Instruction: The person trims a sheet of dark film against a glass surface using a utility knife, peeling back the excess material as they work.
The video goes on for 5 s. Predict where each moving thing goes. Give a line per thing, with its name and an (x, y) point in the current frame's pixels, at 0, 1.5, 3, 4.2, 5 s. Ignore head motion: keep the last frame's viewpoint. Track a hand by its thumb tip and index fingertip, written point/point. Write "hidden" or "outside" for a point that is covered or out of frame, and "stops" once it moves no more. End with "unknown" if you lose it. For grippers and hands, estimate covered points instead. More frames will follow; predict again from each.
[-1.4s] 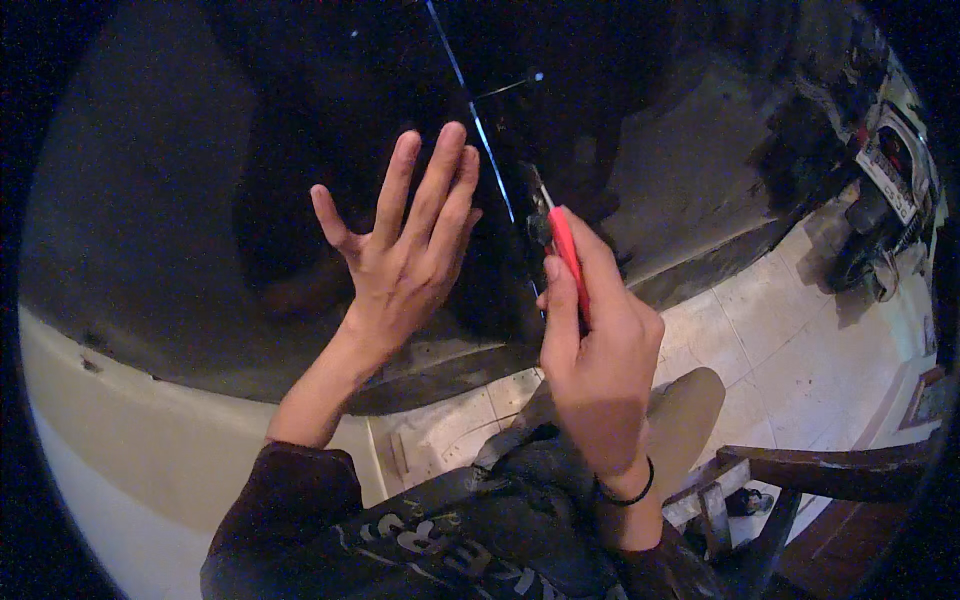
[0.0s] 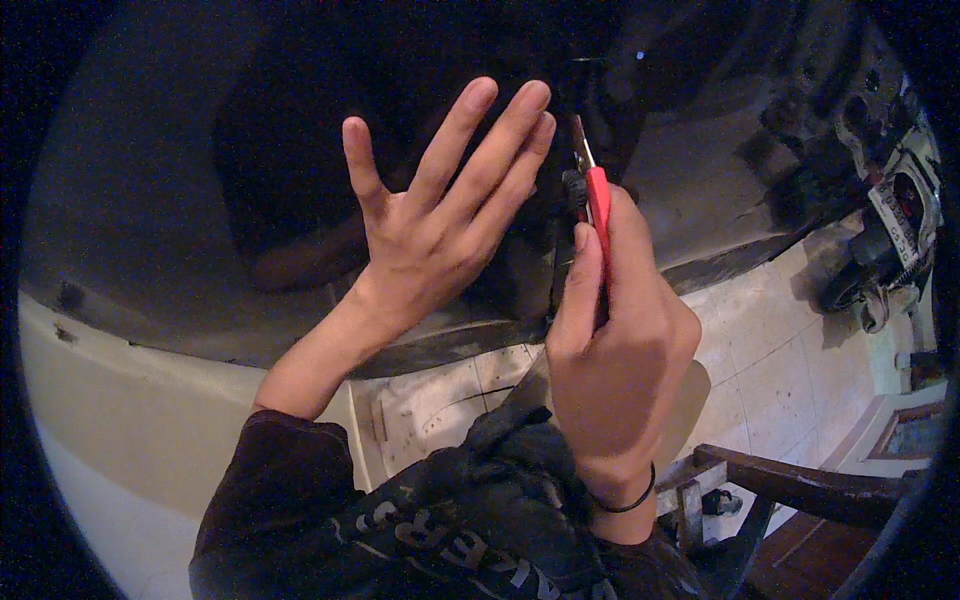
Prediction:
red utility knife: (593, 202) (611, 318) (530, 233) (538, 271) (565, 265)
left hand: (515, 171)/(536, 129) (506, 233)/(512, 188) (490, 233)/(495, 215) (476, 223)/(496, 207) (501, 235)/(515, 218)
right hand: (595, 236)/(601, 189) (604, 334)/(616, 306) (535, 304)/(556, 247) (540, 316)/(557, 279) (563, 294)/(578, 262)

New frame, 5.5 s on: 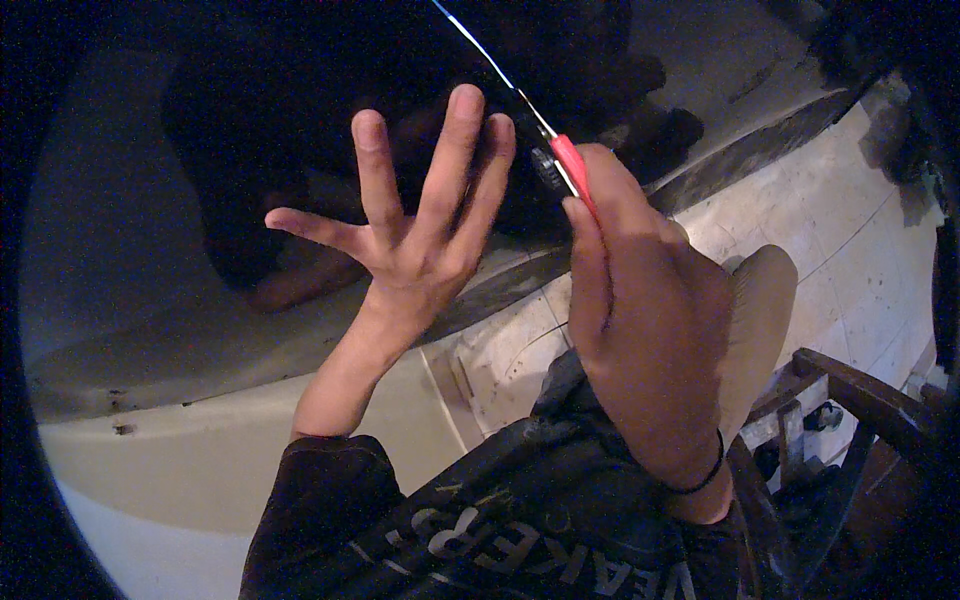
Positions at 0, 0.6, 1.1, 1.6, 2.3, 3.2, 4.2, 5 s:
red utility knife: (567, 162) (529, 162) (529, 159) (548, 166) (612, 223) (583, 183) (555, 182) (577, 191)
right hand: (582, 219)/(591, 168) (557, 232)/(567, 161) (548, 215)/(555, 156) (559, 205)/(566, 154) (617, 261)/(623, 212) (595, 218)/(596, 176) (571, 229)/(577, 182) (589, 230)/(594, 185)

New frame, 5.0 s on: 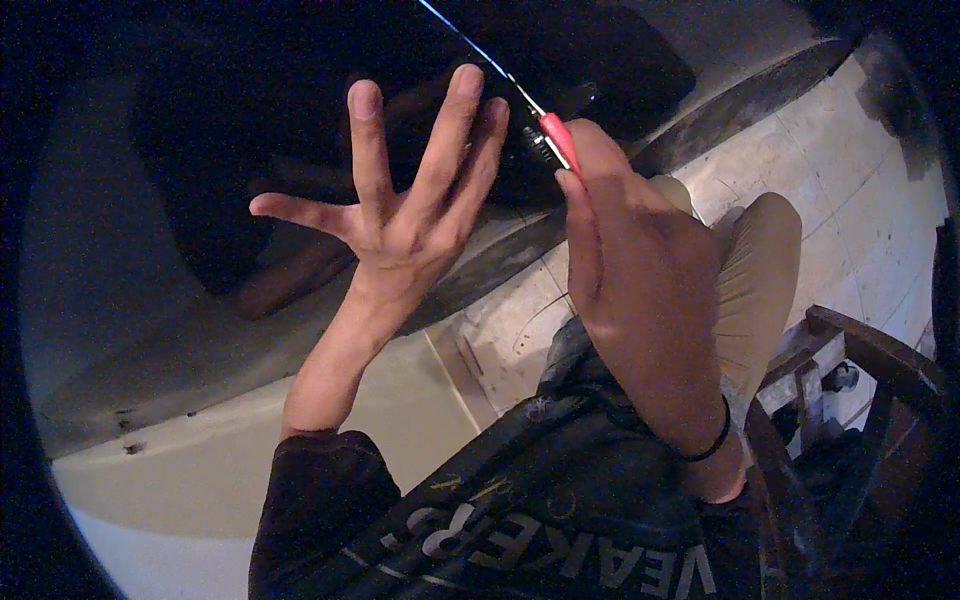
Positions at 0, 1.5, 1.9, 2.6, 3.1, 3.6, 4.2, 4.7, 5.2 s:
red utility knife: (557, 142) (804, 249) (789, 130) (752, 83) (718, 77) (642, 29) (604, 41) (625, 111) (570, 171)
left hand: (469, 147)/(491, 110) (499, 136)/(493, 97) (538, 162)/(546, 127) (512, 152)/(445, 124) (498, 98)/(422, 67) (497, 97)/(437, 67) (466, 123)/(431, 78) (380, 126)/(450, 54) (366, 163)/(433, 74)
right hand: (575, 185)/(575, 134) (789, 252)/(798, 227) (768, 144)/(767, 127) (753, 85)/(732, 69) (622, 86)/(673, 77) (540, 73)/(624, 38) (511, 96)/(591, 50) (546, 113)/(599, 97) (508, 164)/(552, 135)

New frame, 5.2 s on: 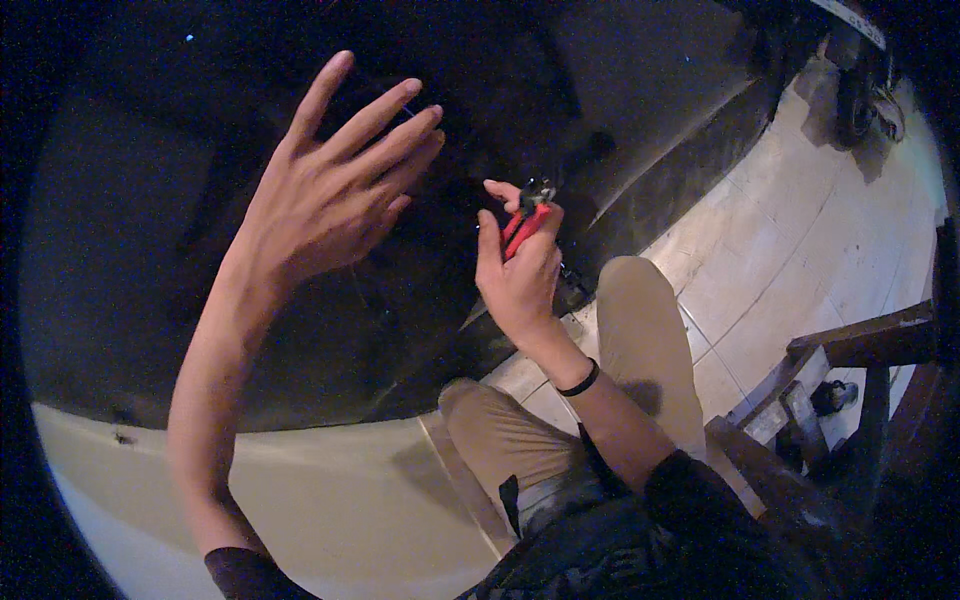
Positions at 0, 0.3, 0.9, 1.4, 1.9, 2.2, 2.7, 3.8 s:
red utility knife: (526, 219) (544, 173) (534, 175) (544, 193) (514, 199) (512, 222) (519, 180) (562, 190)
left hand: (390, 197)/(436, 142) (402, 189)/(449, 136) (391, 200)/(447, 142) (404, 178)/(451, 131) (403, 205)/(463, 143) (407, 212)/(459, 152) (405, 188)/(438, 146) (416, 198)/(450, 161)
right hand: (483, 216)/(512, 194) (497, 190)/(516, 174) (474, 198)/(522, 181) (469, 211)/(525, 177) (459, 221)/(498, 191) (458, 231)/(502, 189) (463, 205)/(507, 166) (510, 208)/(541, 186)

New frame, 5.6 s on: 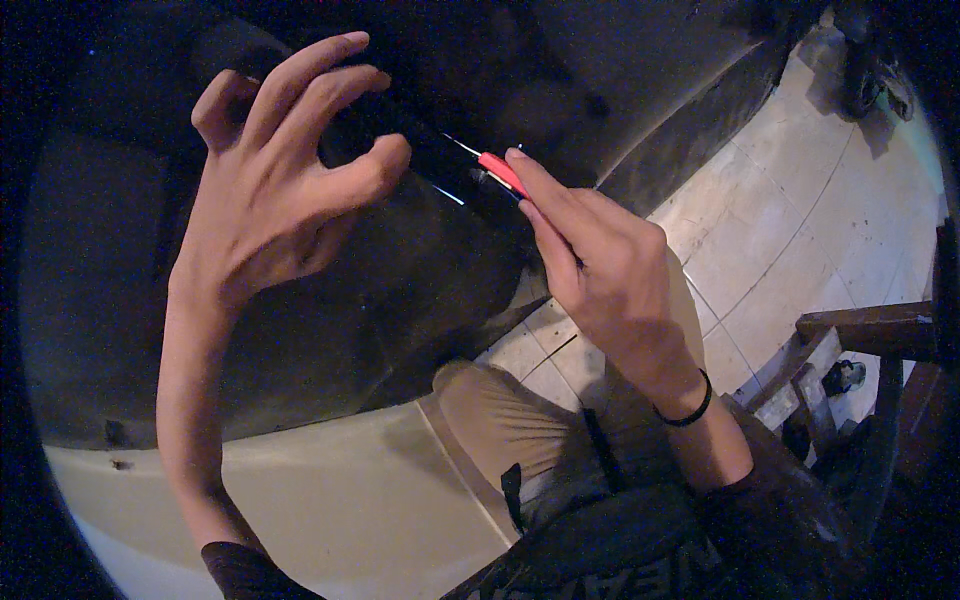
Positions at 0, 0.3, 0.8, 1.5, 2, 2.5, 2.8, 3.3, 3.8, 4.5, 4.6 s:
red utility knife: (499, 171) (489, 168) (488, 160) (459, 132) (457, 141) (451, 134) (449, 135) (450, 136) (469, 149) (474, 166) (484, 171)
left hand: (340, 178)/(388, 155) (339, 175)/(388, 149) (348, 176)/(381, 146) (370, 180)/(406, 171) (371, 179)/(405, 181) (374, 188)/(400, 195) (375, 195)/(396, 199) (374, 196)/(405, 185) (382, 208)/(394, 181) (389, 216)/(392, 155) (389, 218)/(390, 153)
right hand: (542, 217)/(520, 161) (535, 212)/(511, 158) (531, 207)/(509, 149) (511, 182)/(485, 112) (506, 193)/(483, 125) (504, 187)/(475, 120) (502, 188)/(472, 122) (510, 187)/(471, 117) (521, 199)/(489, 136) (526, 217)/(505, 157) (526, 218)/(508, 158)

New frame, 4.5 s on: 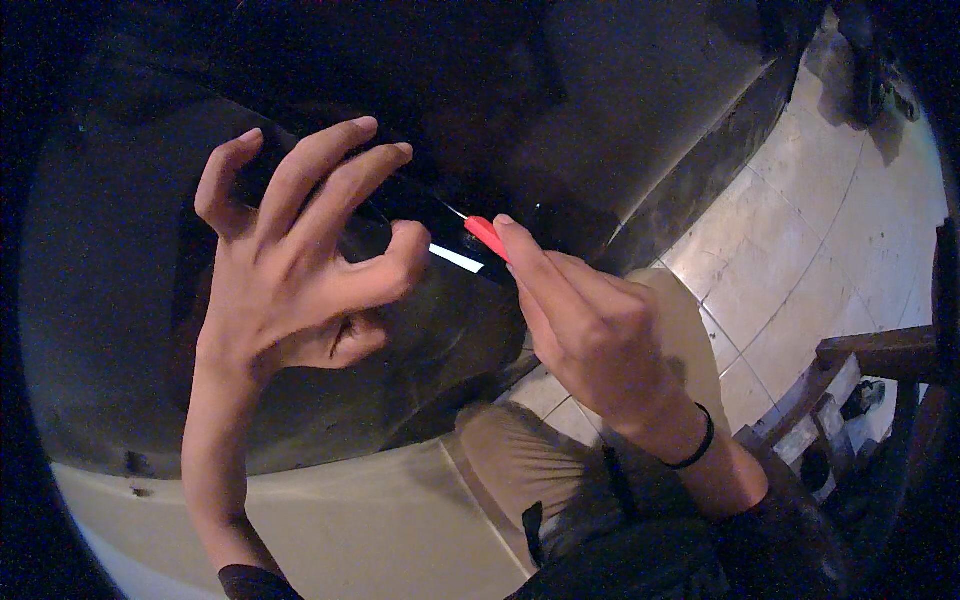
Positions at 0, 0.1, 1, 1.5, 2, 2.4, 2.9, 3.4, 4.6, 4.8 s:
red utility knife: (485, 234) (495, 239) (535, 265) (606, 295) (528, 158) (618, 231) (582, 261) (487, 240) (472, 233) (499, 255)
left hand: (399, 301)/(399, 238) (399, 305)/(396, 235) (402, 298)/(389, 228) (391, 296)/(400, 234) (392, 308)/(406, 250) (375, 263)/(415, 173) (421, 262)/(424, 210) (427, 245)/(423, 225) (430, 250)/(429, 225) unknown
right hand: (539, 283)/(515, 225) (539, 284)/(518, 226) (561, 296)/(550, 251) (599, 307)/(608, 277) (452, 206)/(526, 180) (595, 238)/(614, 222) (575, 285)/(578, 256) (506, 274)/(490, 219) (505, 283)/(490, 220) (529, 302)/(516, 242)

